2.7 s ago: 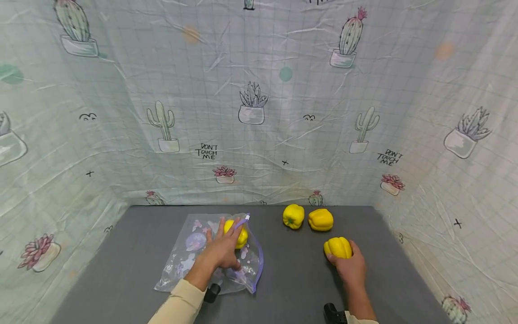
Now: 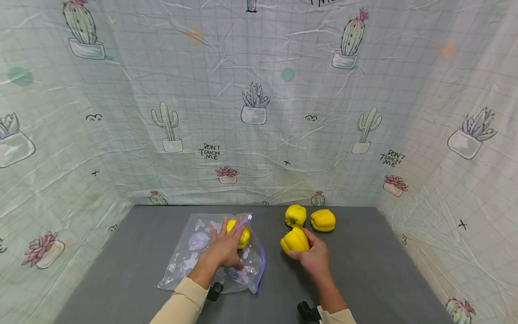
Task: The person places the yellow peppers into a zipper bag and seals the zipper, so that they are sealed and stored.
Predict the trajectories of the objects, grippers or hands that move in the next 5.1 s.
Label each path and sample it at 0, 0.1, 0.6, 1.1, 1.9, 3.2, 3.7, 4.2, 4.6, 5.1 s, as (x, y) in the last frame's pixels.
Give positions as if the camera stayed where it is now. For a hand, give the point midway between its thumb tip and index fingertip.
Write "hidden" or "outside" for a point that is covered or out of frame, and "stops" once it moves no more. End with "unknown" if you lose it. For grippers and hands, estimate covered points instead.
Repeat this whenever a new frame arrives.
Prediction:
yellow bell pepper: (295, 241) (292, 242) (278, 245) (266, 249) (255, 250) (251, 244) (249, 242) (244, 240) stops
right hand: (295, 241) (292, 241) (277, 244) (264, 248) (254, 251) (251, 246) (254, 247) (249, 247) stops

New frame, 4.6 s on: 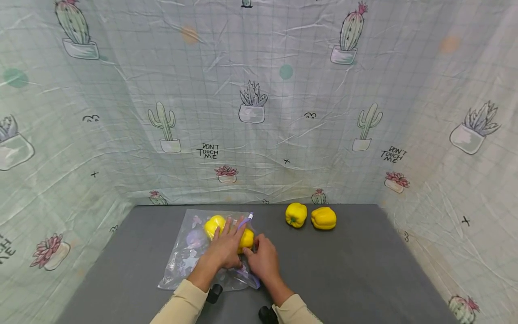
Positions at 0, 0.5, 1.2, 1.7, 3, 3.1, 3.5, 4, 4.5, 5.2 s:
yellow bell pepper: (243, 238) (241, 237) (238, 235) (233, 234) stops
yellow bell pepper: (296, 214) (296, 214) (296, 214) (296, 214) (296, 214) (296, 215) (295, 214) (295, 212) (293, 212) (286, 222)
right hand: (247, 249) (245, 246) (244, 247) (244, 246) (298, 214) (299, 214) (295, 211) (293, 208) (292, 212) (286, 222)

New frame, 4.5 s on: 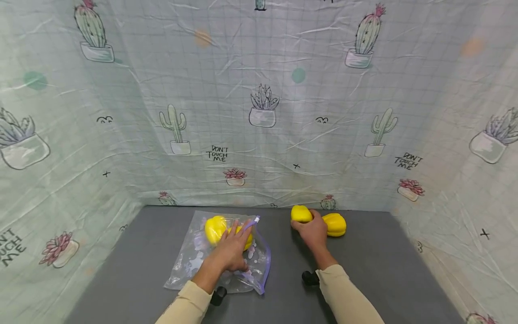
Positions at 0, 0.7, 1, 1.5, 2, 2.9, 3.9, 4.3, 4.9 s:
yellow bell pepper: (302, 217) (294, 228) (289, 234) (281, 243) (267, 250) (256, 258) (249, 257) (247, 257) (244, 258)
right hand: (301, 217) (295, 227) (291, 233) (284, 242) (270, 249) (258, 255) (253, 255) (253, 255) (249, 255)

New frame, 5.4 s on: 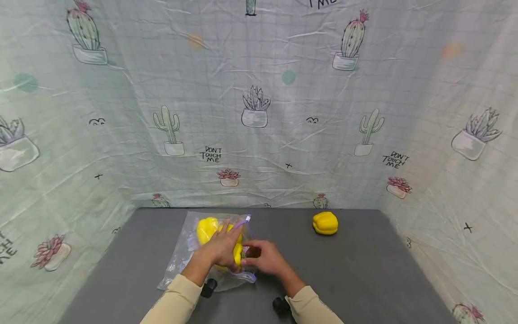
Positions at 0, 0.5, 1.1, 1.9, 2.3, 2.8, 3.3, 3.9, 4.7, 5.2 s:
yellow bell pepper: (325, 223) (325, 223) (325, 223) (325, 223) (325, 223) (325, 223) (325, 223) (324, 224) (321, 228) (317, 232)
right hand: (240, 255) (239, 256) (234, 256) (276, 229) (303, 215) (327, 212) (327, 218) (326, 222) (323, 226) (319, 229)

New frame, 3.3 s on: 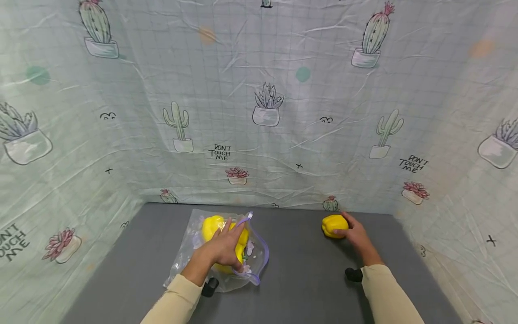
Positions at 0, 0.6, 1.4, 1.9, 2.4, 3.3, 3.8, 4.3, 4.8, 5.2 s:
yellow bell pepper: (335, 227) (334, 228) (331, 232) (327, 236) (323, 240) (297, 245) (287, 249) (272, 251) (264, 253) (260, 254)
right hand: (337, 221) (336, 226) (333, 229) (329, 232) (324, 237) (298, 243) (287, 247) (272, 249) (263, 251) (259, 252)

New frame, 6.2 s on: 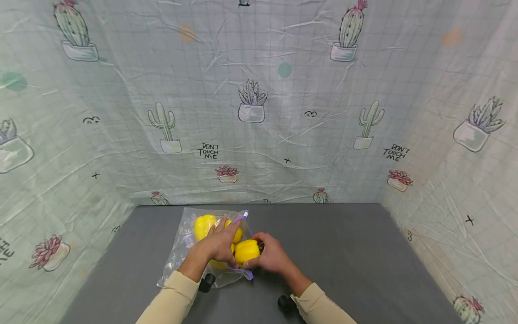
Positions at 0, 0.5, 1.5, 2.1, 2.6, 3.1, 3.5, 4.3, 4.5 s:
yellow bell pepper: (247, 252) (245, 253) (240, 253) (235, 252) (230, 252) stops
left hand: (238, 243) (237, 244) (236, 243) (234, 244) (234, 244) (234, 244) (235, 243) (241, 221) (238, 209)
right hand: (246, 253) (247, 251) (243, 252) (238, 251) (235, 252) (234, 251) (245, 234) (242, 213) (243, 212)

